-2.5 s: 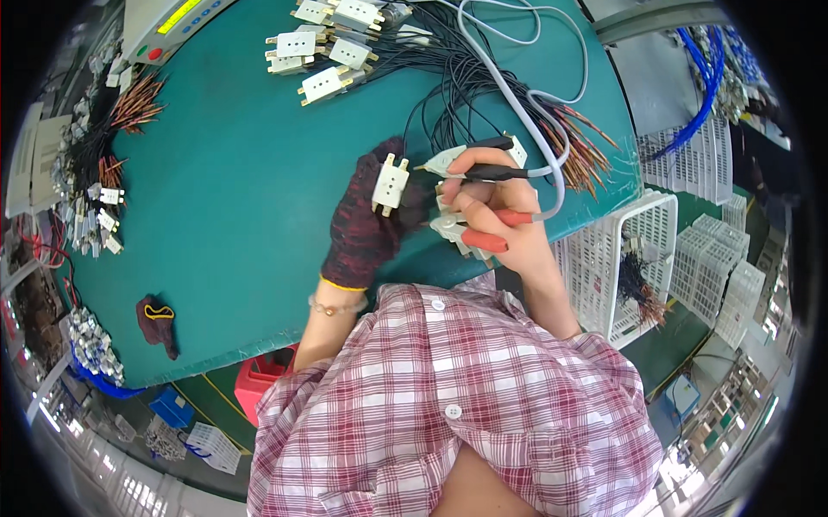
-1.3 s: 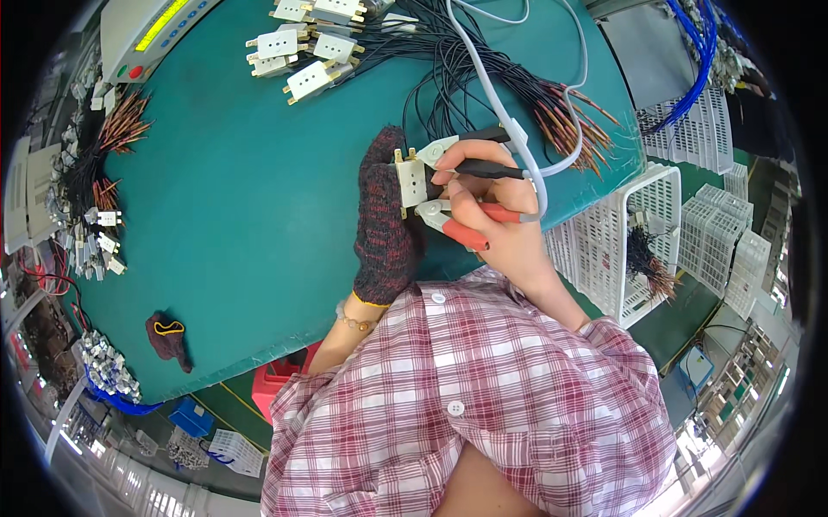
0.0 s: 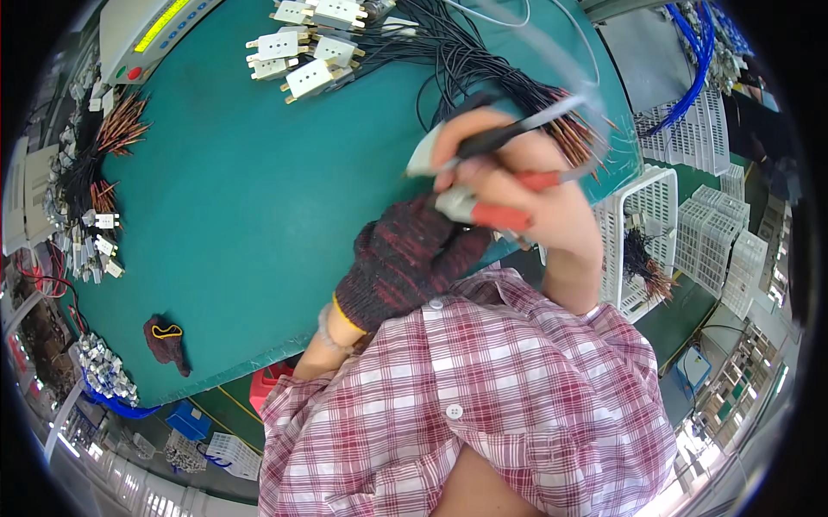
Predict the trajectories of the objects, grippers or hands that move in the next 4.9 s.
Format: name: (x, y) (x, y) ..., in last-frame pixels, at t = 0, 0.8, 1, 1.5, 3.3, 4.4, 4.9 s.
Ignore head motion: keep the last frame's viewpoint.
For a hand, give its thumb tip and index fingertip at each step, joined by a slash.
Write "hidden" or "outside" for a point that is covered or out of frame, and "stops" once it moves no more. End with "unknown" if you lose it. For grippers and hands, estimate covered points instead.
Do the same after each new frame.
red and black test clips with grey leads: (459, 178) (481, 174) (478, 165) (470, 168) (472, 142) (460, 138) (438, 145)
white thermostat with black capillary: (308, 79) (414, 142) (428, 150) (428, 153) (442, 228) stops
white thermostat with black capillary: hidden (334, 74) (334, 74) (334, 74) (410, 133) (424, 139) (418, 137)
left hand: (451, 235)/(446, 201) (399, 146)/(404, 113) (422, 159)/(410, 117) (420, 170)/(413, 126) (384, 123)/(406, 114) (404, 139)/(411, 120) (287, 116)/(267, 98)
right hand: (475, 169)/(452, 164) (484, 172)/(474, 146) (485, 161)/(475, 132) (472, 165)/(462, 147) (472, 137)/(459, 110) (464, 128)/(451, 110) (440, 148)/(410, 142)

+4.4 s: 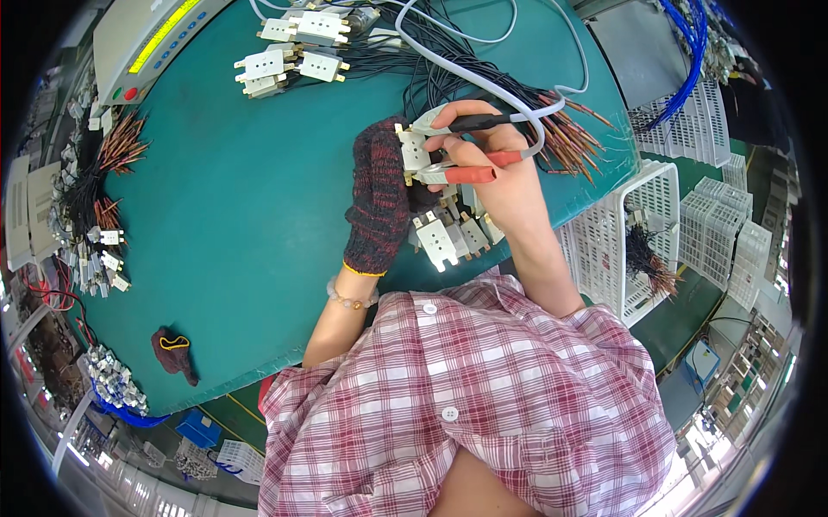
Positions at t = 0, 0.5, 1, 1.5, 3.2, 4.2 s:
red and black test clips with grey leads: (450, 149) (430, 156) (440, 157) (426, 133) (385, 101) (393, 203)
white thermostat with black capillary: (414, 153) (408, 150) (402, 148) (395, 146) (395, 146) hidden
white thermostat with black capillary: (264, 65) (264, 65) (312, 143) (360, 165) (406, 202) hidden
white thermostat with black capillary: (320, 66) (320, 66) (320, 66) (320, 66) (320, 66) (332, 99)
left hand: (396, 152)/(403, 131) (283, 130)/(263, 112) (263, 151)/(303, 135) (341, 152)/(383, 148) (414, 227)/(394, 180) (344, 132)/(330, 85)
right hand: (454, 139)/(441, 121) (432, 159)/(402, 154) (438, 163)/(410, 156) (421, 114)/(406, 109) (367, 94)/(355, 88) (399, 211)/(381, 179)

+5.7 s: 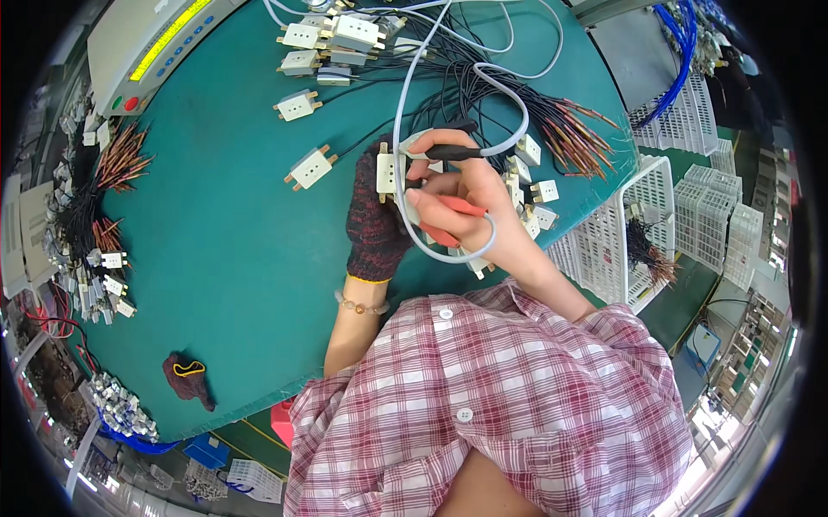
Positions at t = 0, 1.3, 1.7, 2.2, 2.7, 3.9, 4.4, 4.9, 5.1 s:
red and black test clips with grey leads: (433, 187) hidden (392, 116) (392, 116) (395, 158) (384, 182) (379, 180) (419, 172) (412, 181)
white thermostat with black capillary: (387, 173) (414, 165) (414, 165) (414, 165) hidden hidden hidden hidden hidden
white thermostat with black capillary: (310, 168) (310, 168) (310, 168) (333, 169) (356, 171) (359, 172) hidden hidden hidden
white thermostat with black capillary: (296, 106) (296, 106) (296, 106) (296, 106) (296, 106) (296, 106) (296, 106) (368, 166) (364, 165)
left hand: (376, 176)/(388, 152) (475, 208)/(455, 175) (449, 223)/(432, 197) (392, 214)/(382, 177) (359, 174)/(350, 142) (317, 177)/(331, 148) (294, 128)/(273, 97) (341, 162)/(363, 133) (337, 162)/(366, 137)

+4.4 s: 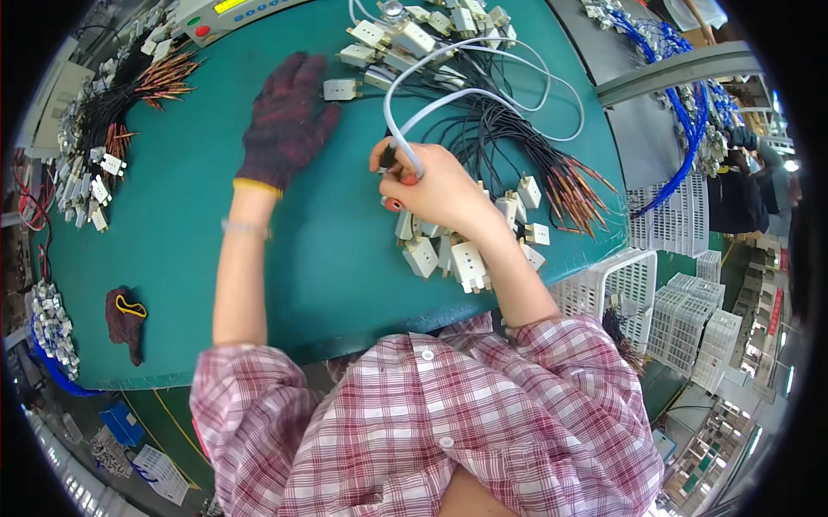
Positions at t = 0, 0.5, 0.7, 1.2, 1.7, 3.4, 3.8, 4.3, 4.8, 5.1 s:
red and black test clips with grey leads: (392, 174) (432, 167) (425, 172) (423, 172) (420, 170) (446, 183) (448, 195) (443, 195) (445, 188) (448, 187)
white thermostat with black capillary: (339, 89) (387, 157) (383, 158) (390, 162) (391, 163) hidden hidden hidden (424, 152) (424, 152)
white thermostat with black capillary: hidden hidden hidden hidden hidden (386, 172) (407, 184) (416, 186) (447, 236) (447, 236)
left hand: (338, 103)/(334, 69) (367, 142)/(393, 129) (362, 145)/(393, 137) (365, 152)/(388, 138) (364, 149)/(393, 138) (392, 182)/(387, 139) (392, 221)/(394, 154) (398, 211)/(411, 161) (379, 157)/(386, 125) (398, 120)/(401, 118)
right hand: (394, 183)/(396, 179) (428, 163)/(427, 139) (415, 169)/(415, 148) (422, 176)/(416, 165) (416, 171)/(411, 143) (445, 184)/(449, 148) (441, 205)/(440, 202) (443, 203)/(437, 193) (439, 180)/(436, 164) (442, 180)/(437, 163)

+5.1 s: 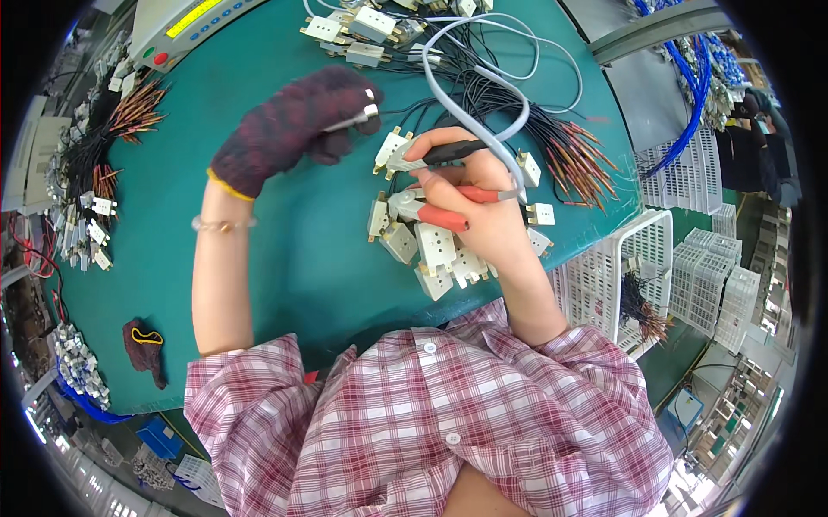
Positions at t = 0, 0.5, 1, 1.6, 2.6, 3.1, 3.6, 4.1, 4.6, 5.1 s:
white thermostat with black capillary: (352, 116) (392, 167) (401, 166) (400, 165) (394, 167) (394, 166) stops
left hand: (366, 114)/(372, 109) (399, 195)/(389, 135) (389, 190)/(391, 135) (380, 192)/(387, 135) (373, 170)/(385, 135) (345, 172)/(383, 136) (338, 155)/(385, 137) (345, 177)/(391, 141) (354, 176)/(389, 141) (387, 180)/(389, 138)
right hand: (423, 176)/(415, 157) (444, 182)/(442, 140) (436, 193)/(429, 162) (435, 182)/(428, 150) (442, 178)/(437, 142) (434, 186)/(425, 174) (435, 197)/(428, 205) (433, 197)/(426, 201) (431, 192)/(431, 202) (433, 179)/(427, 129)

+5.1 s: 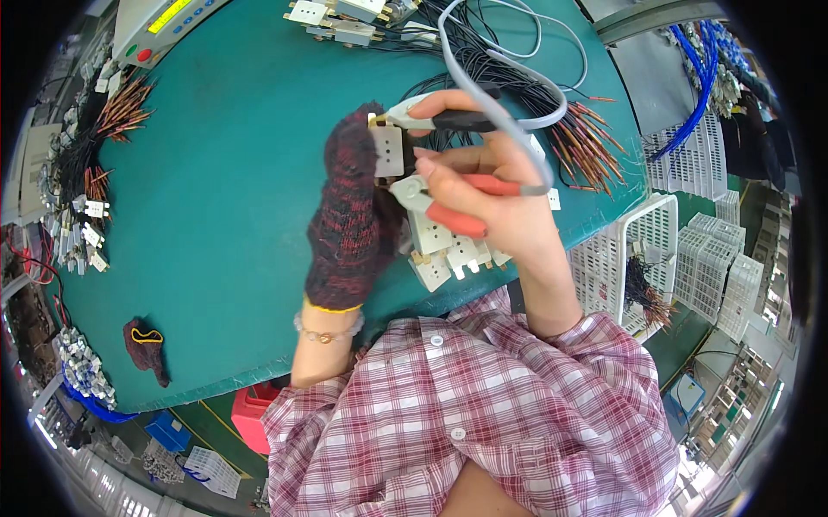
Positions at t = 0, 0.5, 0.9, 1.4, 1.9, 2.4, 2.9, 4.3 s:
red and black test clips with grey leads: (433, 159) (437, 109) (453, 101) outside (322, 479) (330, 415) (346, 382) (331, 358)
white thermostat with black capillary: (387, 150) (330, 293) (316, 337) (308, 364) (293, 466) (336, 386) (355, 353) (269, 441)
left hand: (381, 168)/(381, 123) (224, 86)/(219, 56) (177, 445)/(172, 440) (294, 372)/(297, 368) (265, 485)/(236, 438) (305, 441)/(280, 385) (333, 400)/(305, 357) (262, 481)/(230, 447)
right hand: (430, 168)/(423, 112) (437, 107)/(435, 102) (452, 90)/(440, 83) outside (335, 475)/(284, 476) (353, 402)/(299, 418) (367, 379)/(304, 383) (349, 353)/(318, 362)

